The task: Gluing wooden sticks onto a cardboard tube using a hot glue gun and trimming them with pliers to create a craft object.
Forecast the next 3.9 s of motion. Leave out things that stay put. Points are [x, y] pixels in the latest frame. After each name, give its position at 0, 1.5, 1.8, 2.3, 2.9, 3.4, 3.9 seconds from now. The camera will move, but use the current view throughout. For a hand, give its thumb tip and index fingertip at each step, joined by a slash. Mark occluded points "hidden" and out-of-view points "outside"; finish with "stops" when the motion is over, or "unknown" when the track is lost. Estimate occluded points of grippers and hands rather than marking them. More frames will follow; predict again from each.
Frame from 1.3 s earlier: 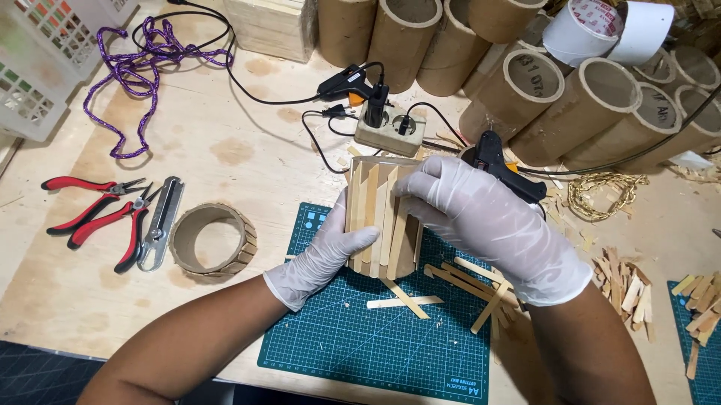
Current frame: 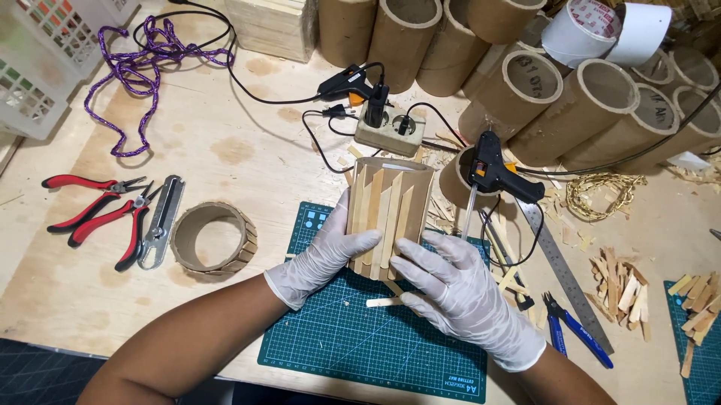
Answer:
right hand: [402, 295]/[398, 261] [403, 285]/[395, 268] [392, 286]/[400, 261] [391, 287]/[395, 253] [388, 279]/[394, 251] [394, 285]/[402, 253] [393, 283]/[405, 252]

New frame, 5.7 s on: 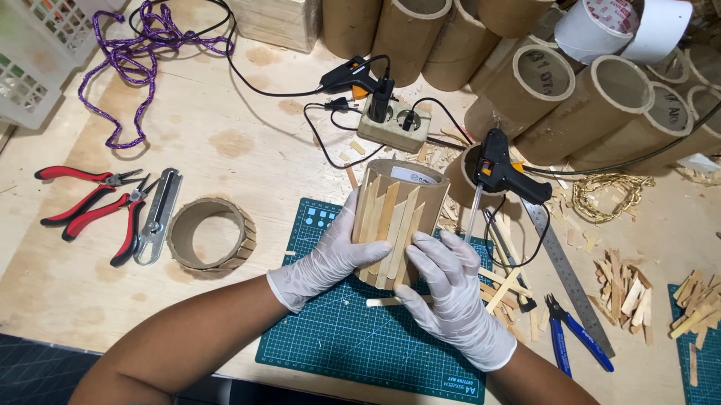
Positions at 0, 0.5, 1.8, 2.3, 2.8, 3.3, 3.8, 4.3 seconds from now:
left hand: [390, 245]/[380, 183] [390, 245]/[381, 188] [391, 245]/[380, 184] [390, 245]/[381, 186] [390, 243]/[380, 187] [389, 243]/[382, 182] [406, 260]/[372, 172] [405, 261]/[370, 171]
right hand: [398, 287]/[412, 251] [396, 288]/[412, 251] [397, 285]/[411, 252] [398, 286]/[411, 251] [403, 287]/[410, 250] [402, 288]/[414, 251] [467, 233]/[473, 192] [512, 200]/[517, 148]

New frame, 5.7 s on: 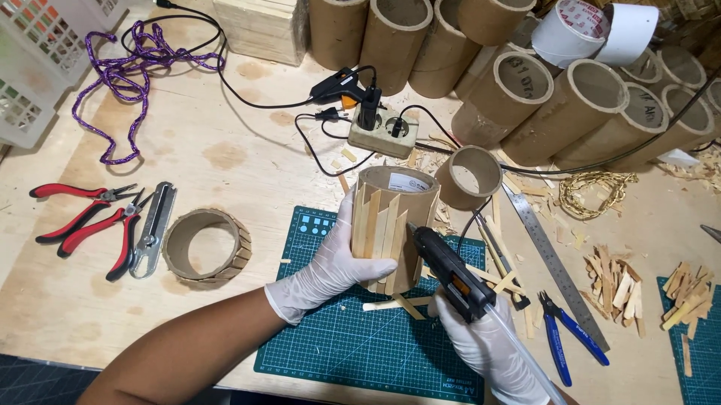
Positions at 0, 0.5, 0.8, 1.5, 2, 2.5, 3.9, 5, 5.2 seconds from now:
black hot glue gun with glue stick: [453, 273] [455, 271] [455, 271] [449, 276] [445, 280] [441, 282] [480, 162] stops
wooden craft stick: [409, 306] [409, 306] [409, 306] [409, 306] [409, 306] [409, 306] [405, 303] [440, 280] [432, 257]
right hand: [455, 292]/[459, 276] [468, 287]/[469, 275] [480, 284]/[461, 281] [458, 293]/[460, 276] [459, 296]/[457, 278] [443, 305]/[445, 282] [413, 322]/[411, 307] [463, 253]/[450, 248] [441, 237]/[433, 213]

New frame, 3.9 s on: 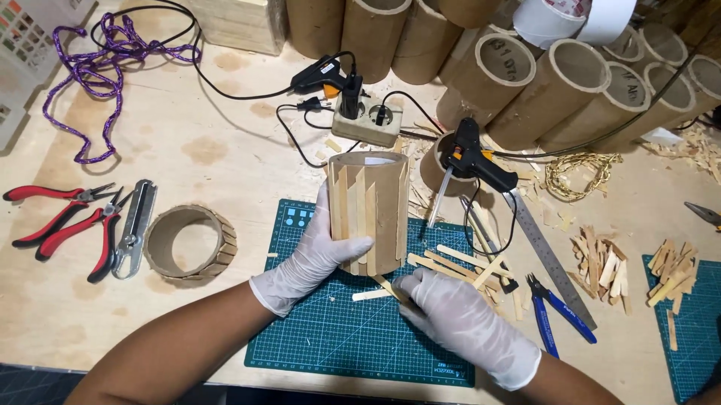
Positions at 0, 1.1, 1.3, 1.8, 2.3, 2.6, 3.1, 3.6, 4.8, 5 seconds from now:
wooden craft stick: [392, 289] [421, 260] [413, 239] [396, 223] [391, 221] stops
left hand: [370, 239]/[344, 172] [378, 251]/[346, 174] [377, 253]/[346, 175] [377, 254]/[351, 175] [378, 251]/[350, 176] [378, 250]/[349, 173] [379, 250]/[350, 172] [378, 250]/[350, 171] stops
right hand: [402, 308]/[399, 292] [443, 234]/[429, 229] [421, 219]/[412, 195] [403, 203]/[404, 175] [396, 193]/[398, 174] [394, 194]/[395, 173] [395, 194]/[395, 175] [394, 195]/[397, 175] [383, 212]/[391, 170] [382, 213]/[393, 172]

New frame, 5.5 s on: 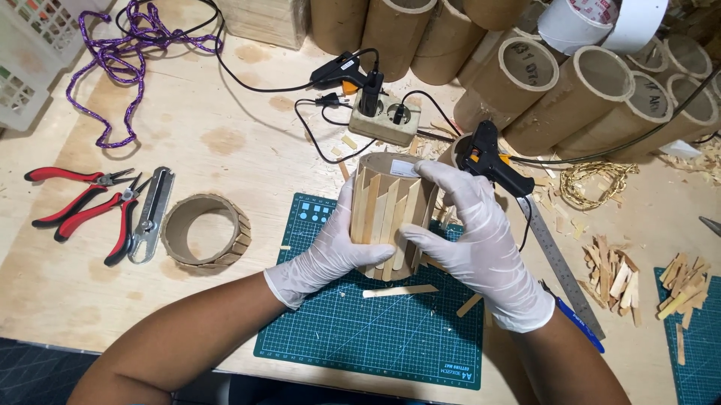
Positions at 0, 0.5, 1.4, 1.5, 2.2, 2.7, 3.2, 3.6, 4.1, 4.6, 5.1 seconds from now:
blue-handled cutting pliers: [568, 313] [568, 313] [568, 313] [568, 313] [568, 313] [551, 311] [551, 306] [579, 298] [522, 233] [476, 218] [472, 218]
wooden craft stick: [407, 223] [406, 225] [411, 225] [411, 226] [383, 208] [386, 209] [391, 216] [393, 221] [397, 226] [403, 234] [405, 235]
left hand: [393, 249]/[363, 169] [393, 250]/[365, 169] [400, 254]/[372, 162] [401, 260]/[367, 156] [387, 242]/[354, 157] [388, 242]/[354, 155] [391, 251]/[359, 155] [394, 255]/[363, 156] [395, 262]/[367, 159] [395, 271]/[373, 159] [394, 274]/[374, 162]
right hand: [402, 231]/[422, 168] [401, 233]/[421, 177] [404, 242]/[433, 171] [406, 242]/[431, 171] [567, 242]/[548, 236] [530, 339]/[552, 309] [539, 333]/[553, 307] [584, 323]/[572, 288] [522, 248]/[523, 218] [467, 242]/[474, 194] [469, 245]/[468, 197]

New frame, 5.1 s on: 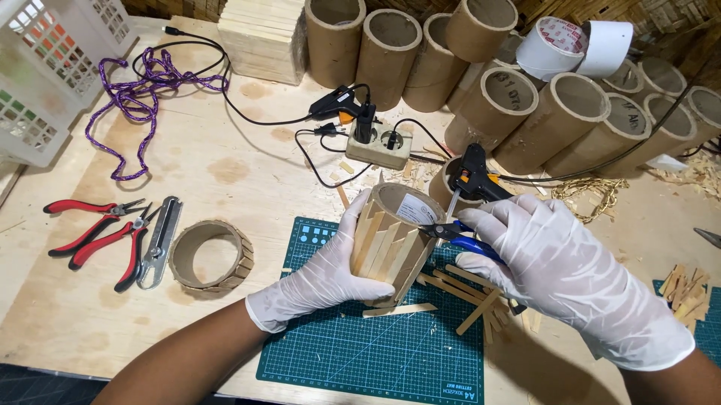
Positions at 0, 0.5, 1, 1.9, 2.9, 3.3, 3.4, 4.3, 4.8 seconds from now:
black hot glue gun with glue stick: [477, 177] [477, 177] [477, 177] [477, 177] [477, 177] [479, 176] [481, 178] [443, 293] [441, 293]
blue-handled cutting pliers: [463, 236] [460, 236] [458, 239] [503, 233] [556, 323] stops
wooden craft stick: [402, 254] [401, 254] [398, 252] [392, 249] [385, 233] [387, 229] stops
left hand: [393, 292]/[371, 186] [393, 294]/[371, 186] [390, 294]/[372, 187] [390, 286]/[370, 186] [387, 269]/[354, 186] [394, 273]/[354, 185] [394, 275]/[355, 187] [392, 266]/[348, 184] [391, 265]/[348, 181]
right hand: [465, 262]/[461, 216] [461, 257]/[462, 220] [456, 259]/[459, 219] [495, 256]/[491, 214] [541, 269]/[550, 252] [483, 212]/[490, 167] [488, 215]/[487, 171] [442, 320]/[437, 311] [431, 325]/[426, 322]

